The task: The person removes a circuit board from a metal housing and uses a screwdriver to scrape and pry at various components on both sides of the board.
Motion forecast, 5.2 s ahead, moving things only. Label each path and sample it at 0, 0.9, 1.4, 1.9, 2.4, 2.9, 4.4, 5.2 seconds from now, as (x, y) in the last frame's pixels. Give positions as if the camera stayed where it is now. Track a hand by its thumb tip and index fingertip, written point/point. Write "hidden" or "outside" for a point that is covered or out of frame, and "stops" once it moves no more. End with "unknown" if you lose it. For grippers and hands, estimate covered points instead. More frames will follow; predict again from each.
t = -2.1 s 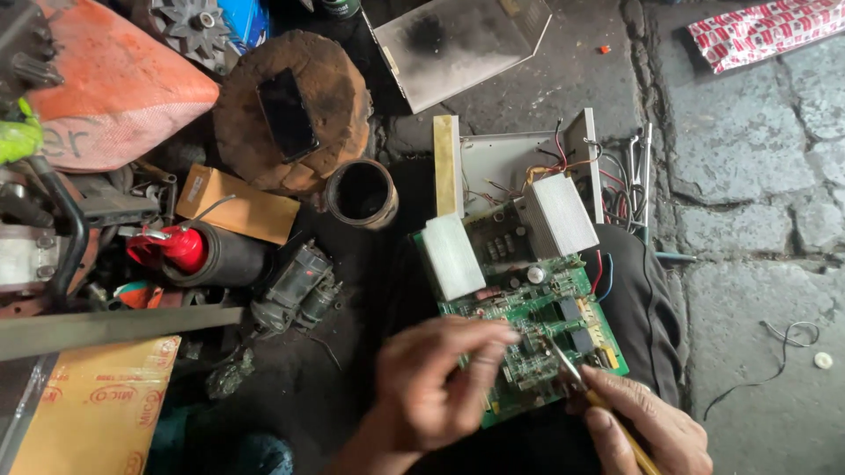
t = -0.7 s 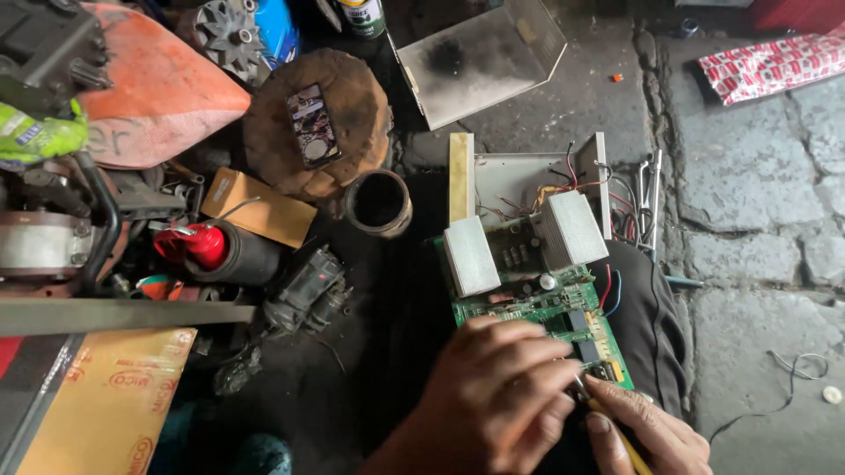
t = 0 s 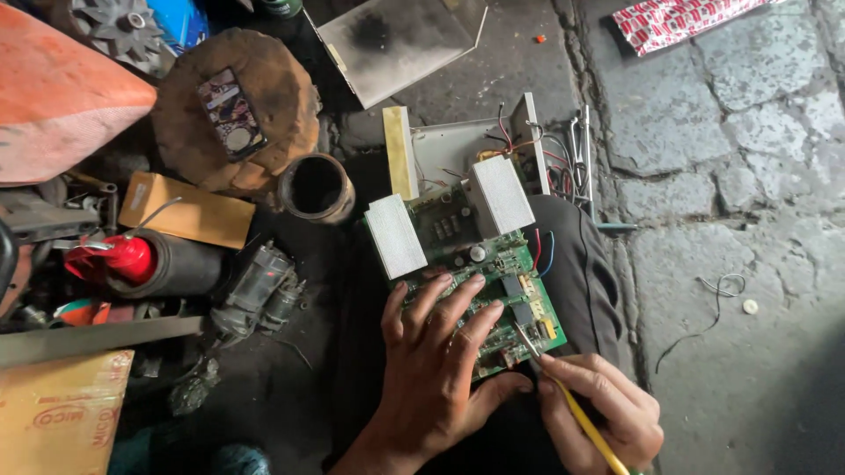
green circuit board with two heat sinks: (469, 270) (454, 268) (450, 267) (452, 268) (451, 267) (451, 269) stops
yellow screwdriver with green handle: (588, 426) (580, 402) (575, 403) (568, 406) (553, 415) (554, 416) (556, 414) (552, 421)
left hand: (525, 373)/(494, 304) (512, 366)/(477, 291) (510, 367)/(474, 293) (505, 365)/(474, 295) (506, 369)/(475, 295) (505, 370)/(475, 296) (501, 365)/(473, 295) (500, 364)/(475, 300)
right hand: (552, 373)/(554, 353) (531, 368)/(537, 346) (532, 366)/(534, 343) (526, 361)/(530, 339) (513, 361)/(516, 362) (513, 360)/(523, 351) (515, 359)/(524, 341) (511, 365)/(519, 339)

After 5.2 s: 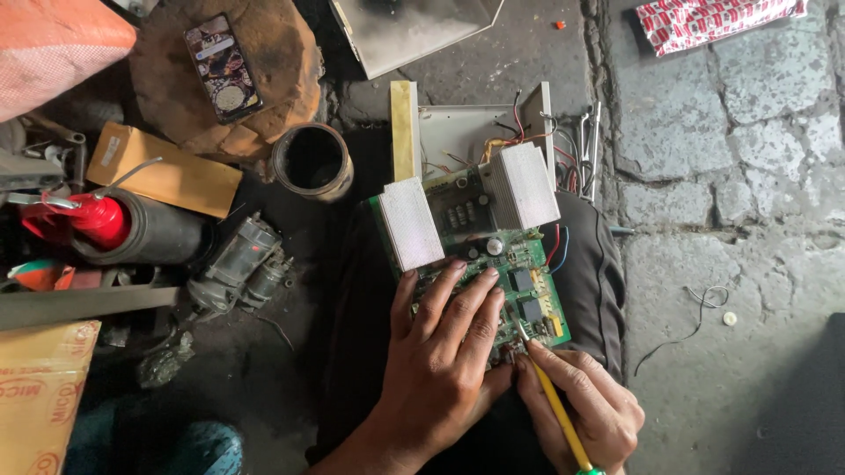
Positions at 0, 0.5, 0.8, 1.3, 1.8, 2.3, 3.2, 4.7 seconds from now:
yellow screwdriver with green handle: (564, 422) (562, 422) (567, 435) (570, 425) (573, 409) (575, 402) (572, 429) (572, 427)
left hand: (512, 360)/(498, 293) (513, 361)/(496, 289) (503, 336)/(496, 289) (503, 320)/(492, 327) (497, 322)/(496, 290) (510, 337)/(496, 289) (503, 322)/(491, 318) (501, 318)/(491, 318)
right hand: (524, 362)/(537, 336) (522, 358)/(536, 333) (534, 382)/(551, 364) (535, 391)/(549, 383) (537, 352)/(549, 331) (534, 350)/(546, 329) (530, 390)/(545, 378) (529, 386)/(544, 376)

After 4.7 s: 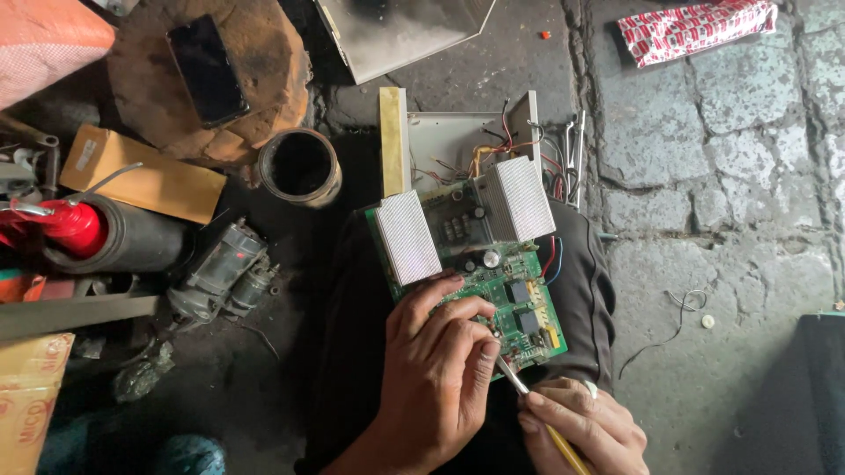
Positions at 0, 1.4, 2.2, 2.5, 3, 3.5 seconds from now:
yellow screwdriver with green handle: (566, 450) (578, 432) (571, 428) (573, 429) (597, 425) (613, 422)
left hand: (495, 340)/(485, 339) (487, 351)/(487, 343) (484, 347)/(491, 317) stops
right hand: (523, 406)/(538, 397) (534, 390)/(543, 376) (534, 379)/(541, 362) (534, 378)/(542, 359) (547, 380)/(555, 359) (550, 371)/(549, 355)

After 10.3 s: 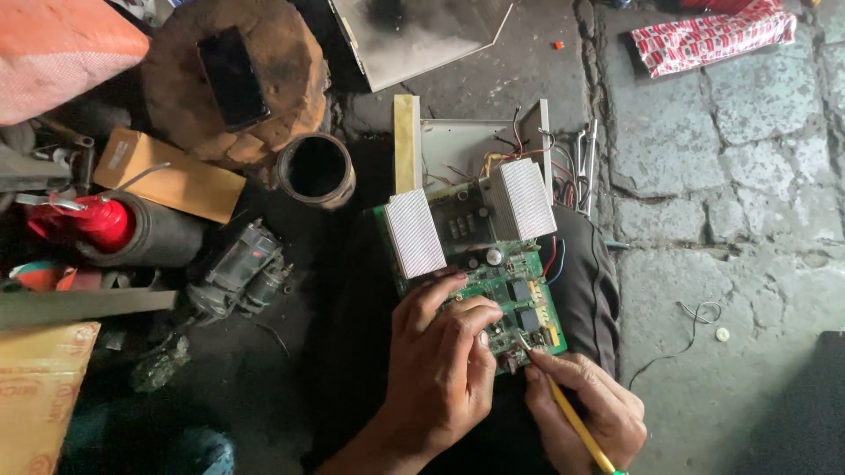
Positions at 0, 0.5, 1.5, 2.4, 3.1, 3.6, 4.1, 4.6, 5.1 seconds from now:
yellow screwdriver with green handle: (580, 426) (579, 425) (577, 417) (557, 415) (565, 428) (551, 446) (580, 418) stops
left hand: (479, 338)/(492, 309) (479, 337)/(492, 308) (483, 336)/(485, 301) (483, 341)/(489, 302) (491, 342)/(488, 306) (498, 339)/(494, 340) (491, 337)/(476, 333) (410, 335)/(399, 332) (272, 295)/(281, 300)
right hand: (533, 369)/(539, 351) (533, 366)/(542, 349) (529, 358)/(541, 339) (519, 352)/(534, 341) (551, 377)/(560, 363) (523, 415)/(539, 403) (550, 374)/(559, 360) (557, 366)/(561, 352) (554, 363)/(564, 351)

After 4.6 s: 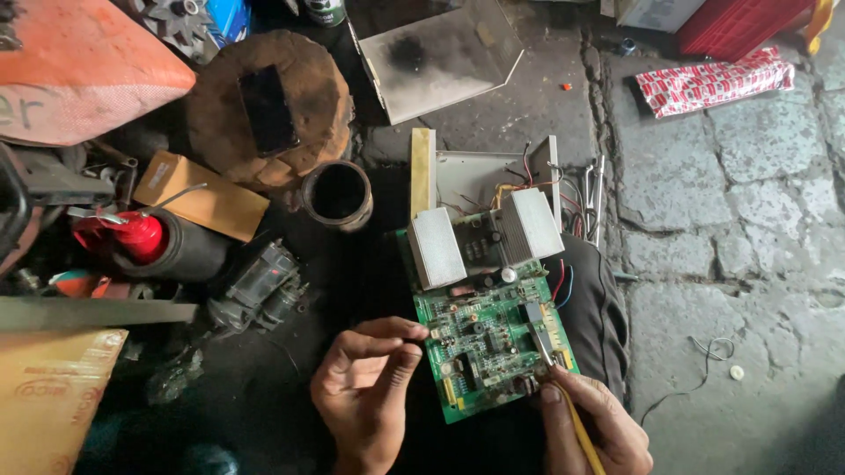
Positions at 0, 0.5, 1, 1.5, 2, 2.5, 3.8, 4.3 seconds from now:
green circuit board with two heat sinks: (490, 297) (490, 297) (490, 297) (486, 293) (487, 290) (489, 279) (463, 311) (454, 311)
yellow screwdriver with green handle: (581, 431) (578, 433) (577, 429) (580, 432) (580, 427) (612, 448) (649, 472) (649, 457)
left hand: (413, 346)/(402, 343) (282, 305)/(291, 311) (398, 293)/(343, 232) (435, 275)/(404, 211) (438, 211)/(425, 212) (413, 214)/(441, 238) (581, 358)/(582, 307) (527, 352)/(547, 239)
right hand: (553, 384)/(557, 370) (550, 382)/(559, 369) (549, 380)/(555, 365) (549, 377)/(559, 362) (551, 374)/(556, 361) (576, 393)/(579, 376) (600, 405)/(603, 389) (594, 398)/(588, 386)

